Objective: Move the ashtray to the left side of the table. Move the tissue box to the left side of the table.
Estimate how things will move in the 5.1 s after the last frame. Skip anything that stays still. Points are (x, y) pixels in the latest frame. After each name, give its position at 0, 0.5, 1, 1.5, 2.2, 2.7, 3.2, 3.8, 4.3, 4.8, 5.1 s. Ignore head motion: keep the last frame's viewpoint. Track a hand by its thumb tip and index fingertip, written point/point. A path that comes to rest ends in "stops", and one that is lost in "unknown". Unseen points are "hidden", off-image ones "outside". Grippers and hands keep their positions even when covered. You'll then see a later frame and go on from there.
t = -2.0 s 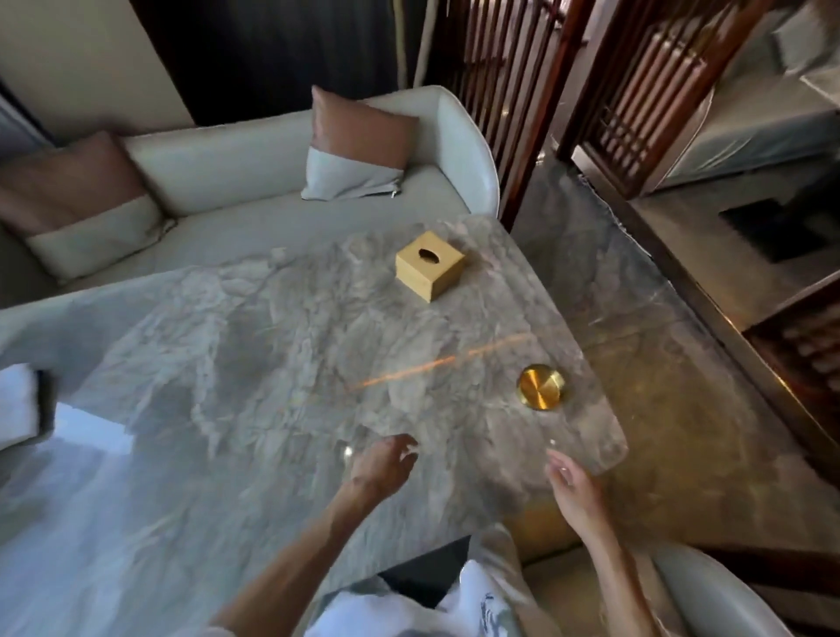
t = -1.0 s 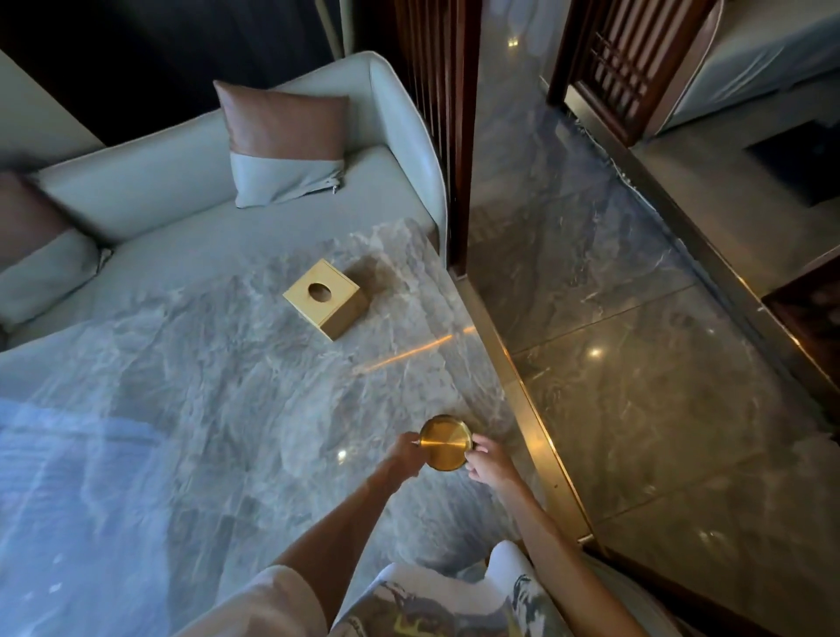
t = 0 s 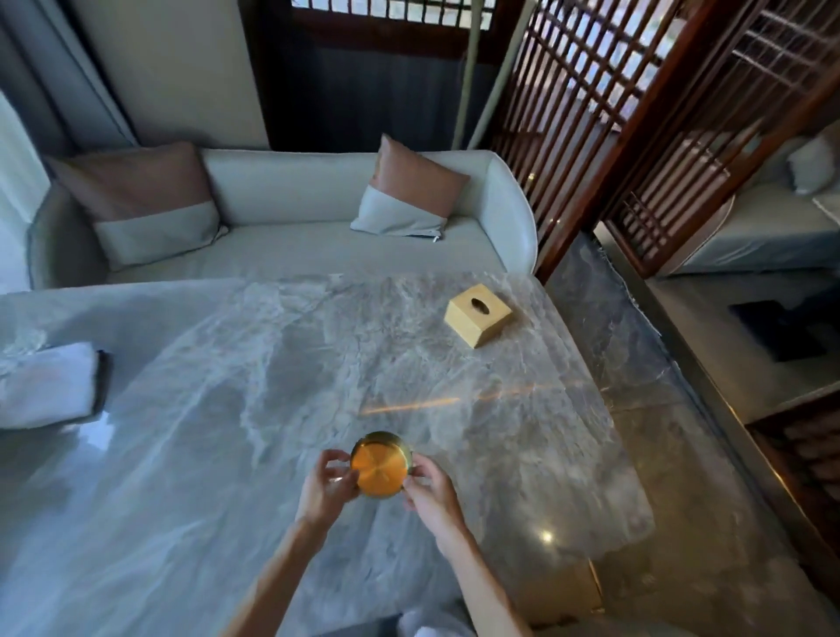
round gold ashtray: (381, 465) (239, 509) (155, 585) (9, 550) (19, 491) (29, 488) stops
left hand: (356, 475)/(350, 463) (217, 541)/(199, 523) outside/(95, 614) outside outside outside outside outside (47, 563)/(61, 541) (223, 553)/(221, 531) (299, 563)/(297, 541)
right hand: (405, 481)/(402, 463) (268, 506)/(259, 485) (191, 564)/(179, 549) outside (10, 493)/(13, 482) (33, 486)/(72, 460) (30, 508)/(63, 466) (22, 451)/(11, 452) (204, 544)/(236, 508) (346, 512)/(349, 494) (395, 532)/(396, 513)

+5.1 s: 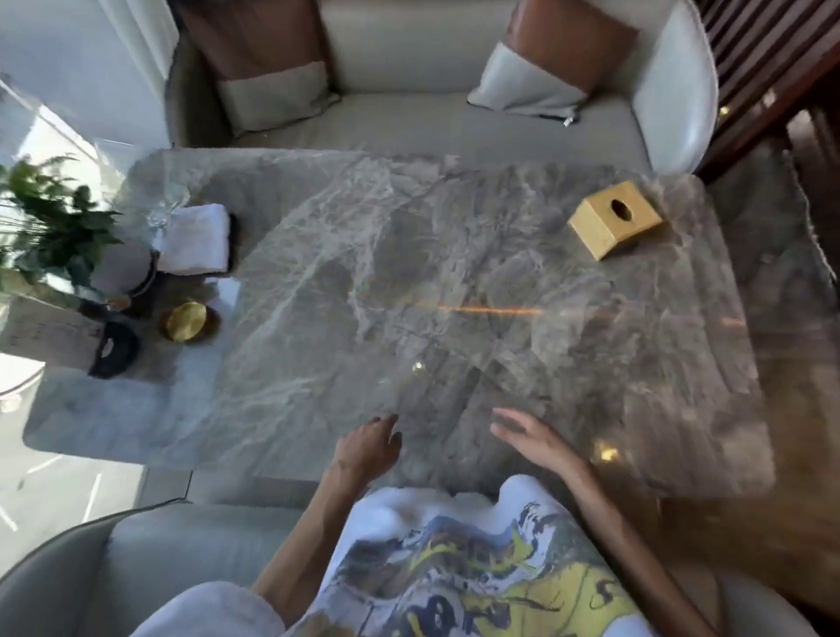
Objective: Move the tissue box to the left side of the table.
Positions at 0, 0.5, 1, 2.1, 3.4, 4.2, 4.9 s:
wooden tissue box: (614, 218) (614, 218) (614, 218) (510, 334) (255, 391) (132, 389) (161, 385)
left hand: (398, 433)/(396, 415) (444, 407)/(442, 393) (565, 232)/(554, 223) (523, 330)/(491, 326) (222, 404)/(218, 407) (84, 394)/(99, 375) (111, 390)/(117, 370)
right hand: (489, 430)/(490, 412) (591, 460)/(590, 447) (668, 241)/(676, 235) (525, 330)/(536, 320) (266, 390)/(271, 384) (130, 389)/(135, 384) (145, 386)/(178, 383)

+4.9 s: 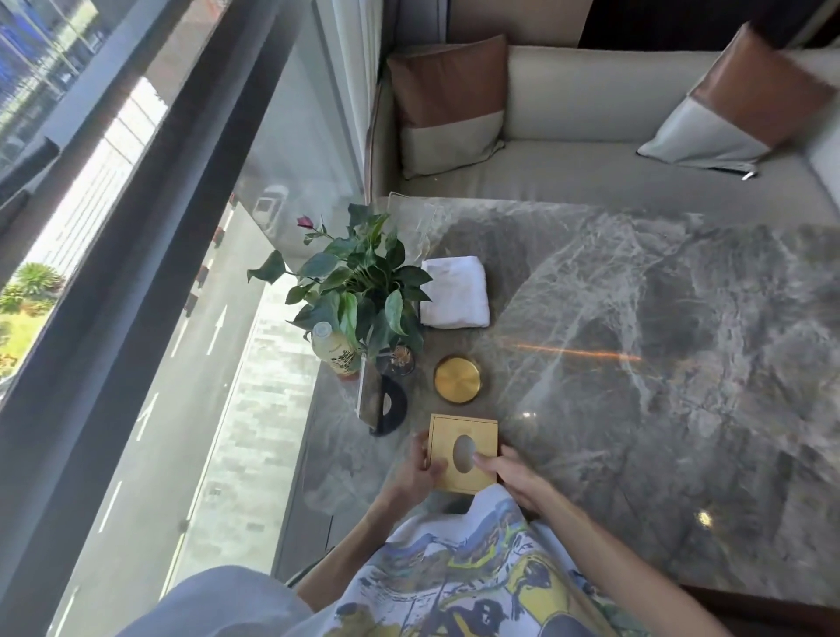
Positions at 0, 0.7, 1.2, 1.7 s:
right hand: (469, 458)/(478, 452) (471, 458)/(479, 452) (468, 454)/(485, 448) (469, 452)/(495, 447)

